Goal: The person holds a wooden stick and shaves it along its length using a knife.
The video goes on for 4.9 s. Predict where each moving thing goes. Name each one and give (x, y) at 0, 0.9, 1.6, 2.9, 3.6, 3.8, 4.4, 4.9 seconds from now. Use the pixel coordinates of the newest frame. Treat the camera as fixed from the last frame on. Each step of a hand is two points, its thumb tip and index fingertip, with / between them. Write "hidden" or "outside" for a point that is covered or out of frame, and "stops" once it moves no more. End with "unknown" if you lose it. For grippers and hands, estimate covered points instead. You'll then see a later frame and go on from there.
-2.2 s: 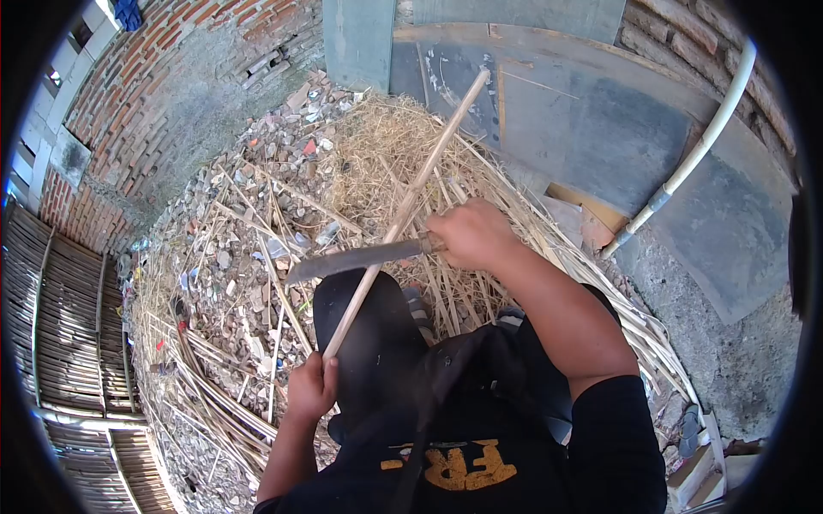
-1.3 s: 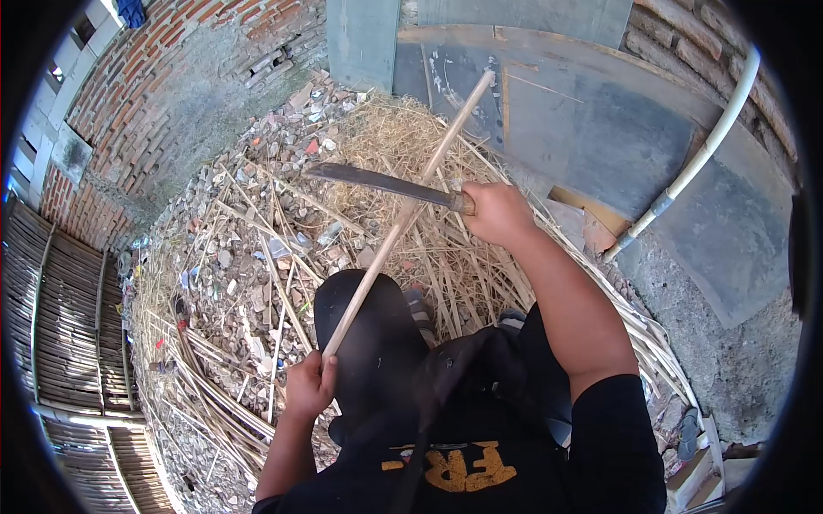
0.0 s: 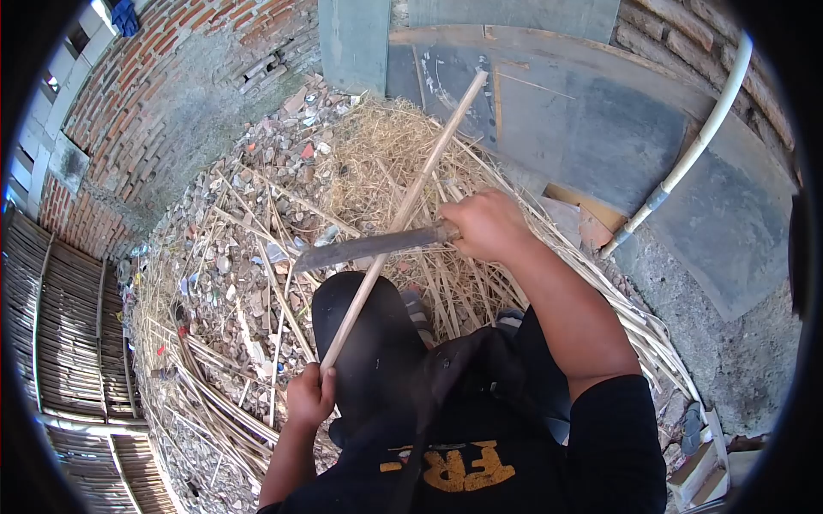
long pale wooden stick: (401, 218) (392, 223) (395, 236) (403, 232) (407, 232) (401, 232) stops
machete-style knife: (385, 243) (416, 174) (416, 207) (383, 217) (377, 251) (404, 184) (406, 179) (383, 224)
right hand: (464, 229)/(461, 222) (478, 208)/(484, 192) (483, 226)/(479, 214) (452, 244)/(453, 232) (454, 257)/(446, 242) (465, 222)/(460, 208) (465, 218)/(461, 209) (454, 240)/(453, 226)

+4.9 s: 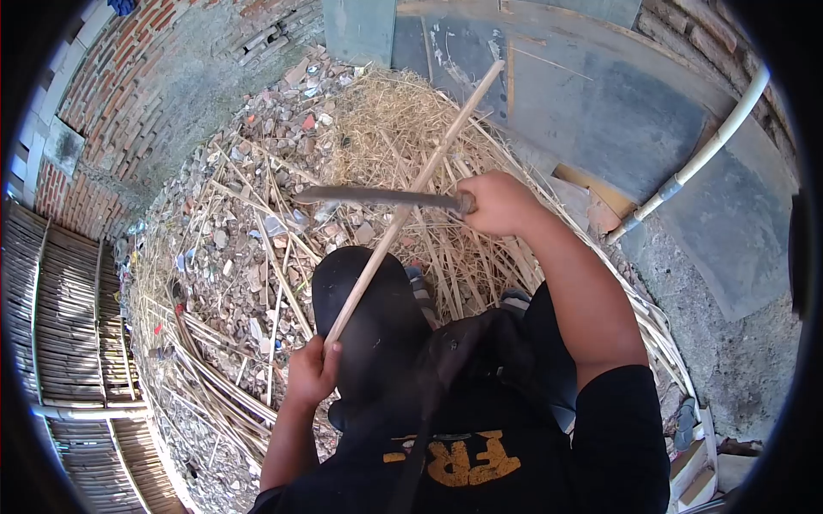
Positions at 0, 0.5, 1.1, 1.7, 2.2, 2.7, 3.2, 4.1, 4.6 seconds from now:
machete-style knife: (391, 197) (391, 213) (386, 233) (388, 226) (398, 182) (424, 136) (436, 127) (398, 195) (434, 130)
right hand: (466, 217)/(465, 202) (476, 226)/(467, 214) (473, 228)/(464, 216) (472, 228)/(467, 216) (475, 210)/(472, 197) (484, 187)/(483, 173) (486, 174)/(490, 162) (480, 211)/(477, 201) (492, 181)/(492, 165)

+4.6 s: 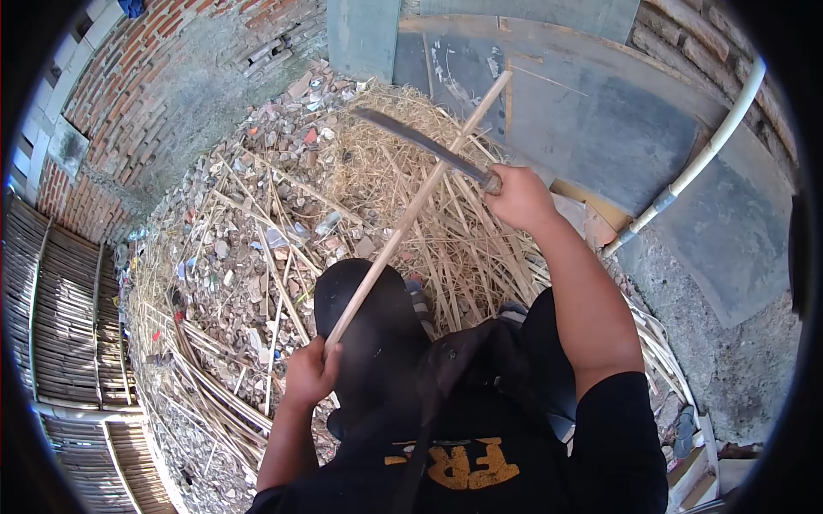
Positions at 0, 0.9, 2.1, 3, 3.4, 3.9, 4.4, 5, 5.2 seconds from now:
machete-style knife: (433, 146) (394, 209) (422, 156) (394, 214) (427, 148) (455, 131) (393, 216) (396, 206) (393, 214)
right hand: (489, 196)/(490, 181) (472, 226)/(469, 212) (485, 201)/(484, 190) (476, 227)/(468, 215) (483, 201)/(483, 185) (492, 187)/(493, 174) (476, 226)/(469, 218) (473, 227)/(466, 212) (469, 229)/(462, 217)

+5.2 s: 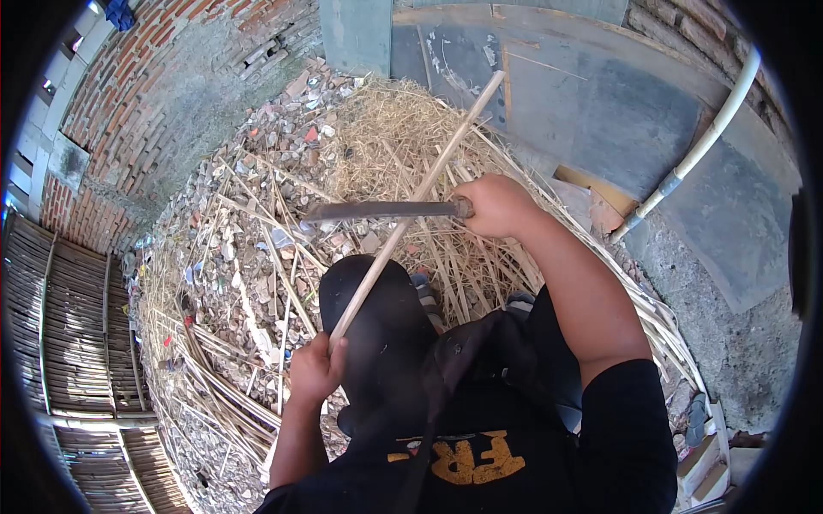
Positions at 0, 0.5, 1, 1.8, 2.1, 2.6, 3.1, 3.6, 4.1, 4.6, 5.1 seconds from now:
machete-style knife: (393, 208) (393, 202) (401, 191) (392, 213) (443, 124) (459, 112) (429, 133) (416, 185) (401, 227) (412, 190) (435, 131)
left hand: (342, 340)/(327, 356) (345, 338)/(329, 355) (346, 338)/(330, 354) (343, 339)/(328, 355) (343, 338)/(327, 354) (343, 339)/(329, 354) (340, 341)/(326, 354) (341, 357)/(328, 369) stops
right hand: (471, 220)/(464, 208) (469, 216)/(475, 202) (480, 212)/(479, 200) (474, 221)/(467, 211) (494, 178)/(494, 164) (498, 166)/(500, 150) (490, 181)/(484, 169) (494, 202)/(491, 191) (487, 213)/(481, 206) (496, 203)/(489, 190) (495, 184)/(494, 171)

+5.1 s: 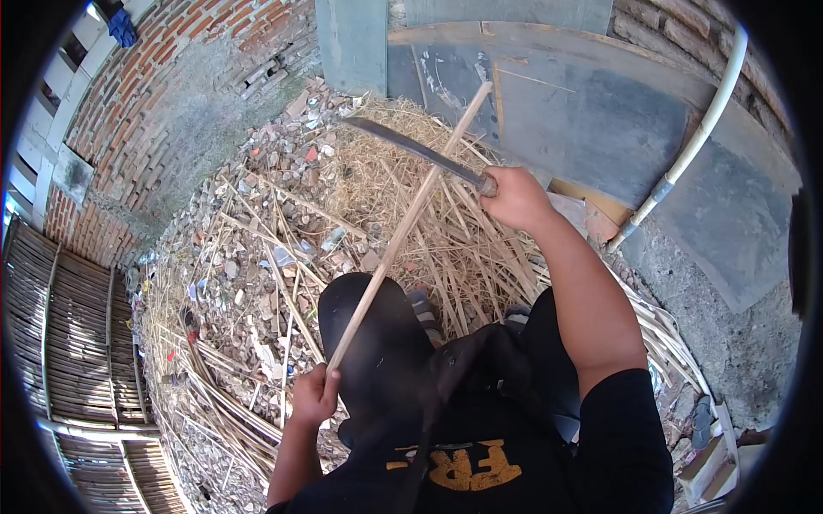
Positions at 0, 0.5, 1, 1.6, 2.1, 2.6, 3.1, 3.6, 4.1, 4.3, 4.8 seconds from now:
machete-style knife: (426, 152) (431, 158) (395, 218) (393, 238) (404, 211) (393, 208) (383, 236) (384, 228) (403, 195) (389, 232) (379, 248)
right hand: (485, 201)/(483, 188) (485, 199)/(481, 193) (470, 230)/(464, 219) (474, 240)/(465, 226) (477, 229)/(468, 218) (458, 234)/(458, 222) (461, 243)/(454, 230) (464, 241)/(454, 227) (471, 227)/(467, 215) (468, 242)/(461, 235) (456, 249)/(453, 243)

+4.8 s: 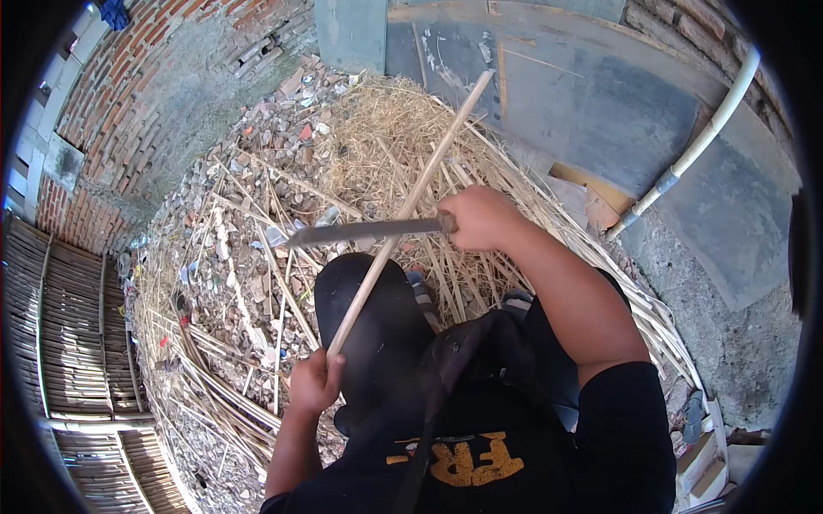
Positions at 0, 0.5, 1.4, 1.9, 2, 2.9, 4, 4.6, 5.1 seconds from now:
long pale wooden stick: (405, 213) (404, 213) (387, 208) (401, 212) (411, 218) (398, 215) (402, 205) (398, 206) (393, 196)
machete-style knife: (378, 229) (374, 238) (369, 221) (366, 236) (374, 240) (371, 233) (421, 148) (424, 143) (415, 154)
right hand: (459, 231)/(456, 224) (453, 236)/(449, 228) (448, 236)/(446, 226) (449, 235)/(445, 227) (452, 237)/(451, 228) (452, 234)/(449, 221) (481, 196)/(478, 182) (477, 190)/(479, 181) (478, 197)/(480, 178)

